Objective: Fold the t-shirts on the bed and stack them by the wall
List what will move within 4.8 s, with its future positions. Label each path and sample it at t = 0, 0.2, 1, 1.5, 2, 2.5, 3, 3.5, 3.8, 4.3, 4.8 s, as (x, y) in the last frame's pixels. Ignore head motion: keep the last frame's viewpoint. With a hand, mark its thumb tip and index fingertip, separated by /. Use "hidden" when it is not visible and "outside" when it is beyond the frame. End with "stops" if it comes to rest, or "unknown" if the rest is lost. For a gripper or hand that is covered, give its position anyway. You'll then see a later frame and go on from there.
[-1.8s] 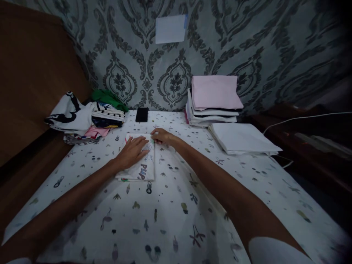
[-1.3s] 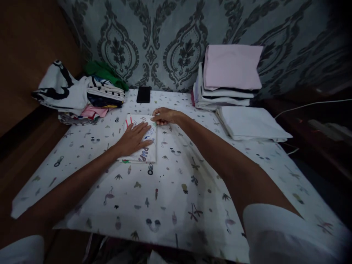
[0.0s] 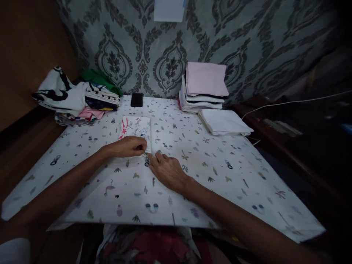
white t-shirt with red star and script print: (135, 133) (136, 133) (133, 138) (149, 149) (165, 156) (214, 127) (219, 122) (223, 121) (226, 118) stops
white t-shirt with black graphic: (59, 91) (59, 91) (59, 91) (59, 91) (59, 91) (59, 91) (59, 91) (59, 91) (59, 91) (59, 91) (52, 83)
left hand: (141, 152)/(141, 153) (141, 154)/(141, 155) (131, 127)/(128, 125) (157, 136)/(154, 134) (164, 138)/(156, 136) (211, 114)/(203, 109) (215, 112)/(209, 109) (212, 112)/(205, 109) (200, 135)/(200, 131) unknown
right hand: (150, 164)/(147, 154) (153, 165)/(150, 159) (133, 144)/(139, 141) (164, 151)/(164, 145) (193, 160)/(190, 154) (251, 124)/(245, 123) (248, 119)/(245, 115) (233, 109)/(235, 104) (210, 118)/(214, 110) (190, 127)/(186, 124) (149, 156)/(141, 155)

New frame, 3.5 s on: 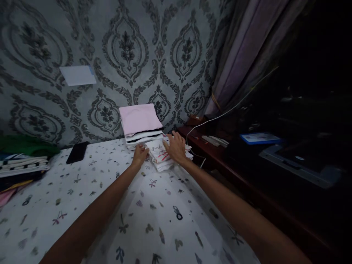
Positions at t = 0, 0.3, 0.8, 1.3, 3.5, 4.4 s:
bunch of pink and patterned clothes: (5, 198) (5, 198) (5, 198) (5, 198) outside outside
left hand: (150, 149)/(144, 147) (134, 186)/(134, 181) unknown
right hand: (164, 143)/(166, 137) (150, 155)/(154, 146) (121, 180)/(121, 173) outside (47, 223)/(59, 225) (47, 224)/(59, 227)

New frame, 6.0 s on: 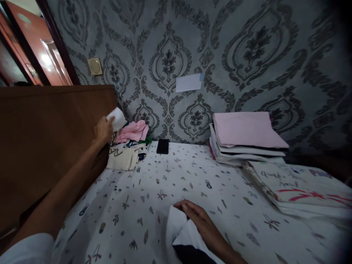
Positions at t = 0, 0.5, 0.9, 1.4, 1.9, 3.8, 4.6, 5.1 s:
white t-shirt with black graphic: (187, 241) (191, 252) outside (191, 244) (197, 251) (177, 237) (176, 244) (175, 228)
small plain white garment: (116, 119) (117, 133) (118, 145) stops
right hand: (181, 200)/(173, 208) (182, 203)/(174, 208) (196, 194)/(188, 196) (221, 220)/(217, 219) (214, 253)/(212, 238) (308, 184)/(313, 198) (236, 230)/(230, 235) (213, 156)/(215, 155)

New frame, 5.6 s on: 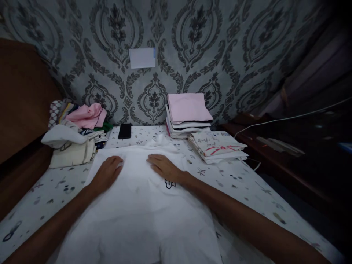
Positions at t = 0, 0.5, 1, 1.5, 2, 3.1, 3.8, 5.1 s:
white t-shirt with black graphic: (139, 202) (139, 201) (139, 196) (138, 204) (132, 220) (136, 201) (140, 193) (134, 213)
left hand: (120, 164)/(123, 161) (115, 162)/(115, 156) outside/(148, 240) outside outside/(189, 239) (117, 169)/(117, 159) (108, 150)/(111, 150) (94, 172)/(100, 169)
right hand: (153, 165)/(147, 162) (164, 155)/(159, 149) outside/(170, 257) outside (216, 263)/(200, 256) (161, 168)/(158, 163) (162, 134)/(160, 135) (184, 163)/(182, 165)

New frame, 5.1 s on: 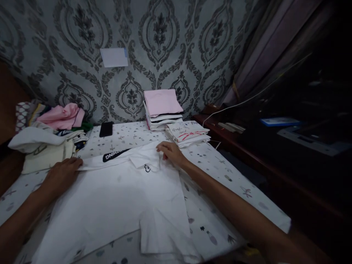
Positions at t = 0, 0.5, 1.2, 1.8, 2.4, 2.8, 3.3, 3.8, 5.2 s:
white t-shirt with black graphic: (118, 197) (123, 192) (121, 194) (125, 198) (126, 198) (127, 197) (130, 195) (125, 194) (118, 175)
left hand: (76, 168)/(83, 166) (138, 169)/(144, 158) (148, 157)/(148, 160) (142, 152)/(140, 154) (128, 160)/(131, 155) (127, 170)/(132, 165) (130, 158)/(129, 151) (91, 169)/(80, 162) unknown
right hand: (159, 148)/(158, 150) (161, 144)/(160, 144) (159, 142)/(158, 146) (155, 148)/(155, 138) (155, 152)/(156, 156) (163, 162)/(159, 166) (142, 156)/(142, 149) (140, 159)/(143, 150) (164, 155)/(166, 160)

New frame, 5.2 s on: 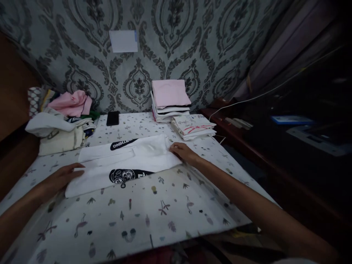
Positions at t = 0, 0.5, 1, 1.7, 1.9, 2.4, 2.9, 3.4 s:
right hand: (170, 146)/(172, 151) (175, 161)/(174, 153) (180, 164)/(179, 158) (181, 156)/(175, 154) (155, 158)/(149, 153) (149, 156)/(149, 146) (143, 156)/(141, 148) (134, 161)/(135, 148)

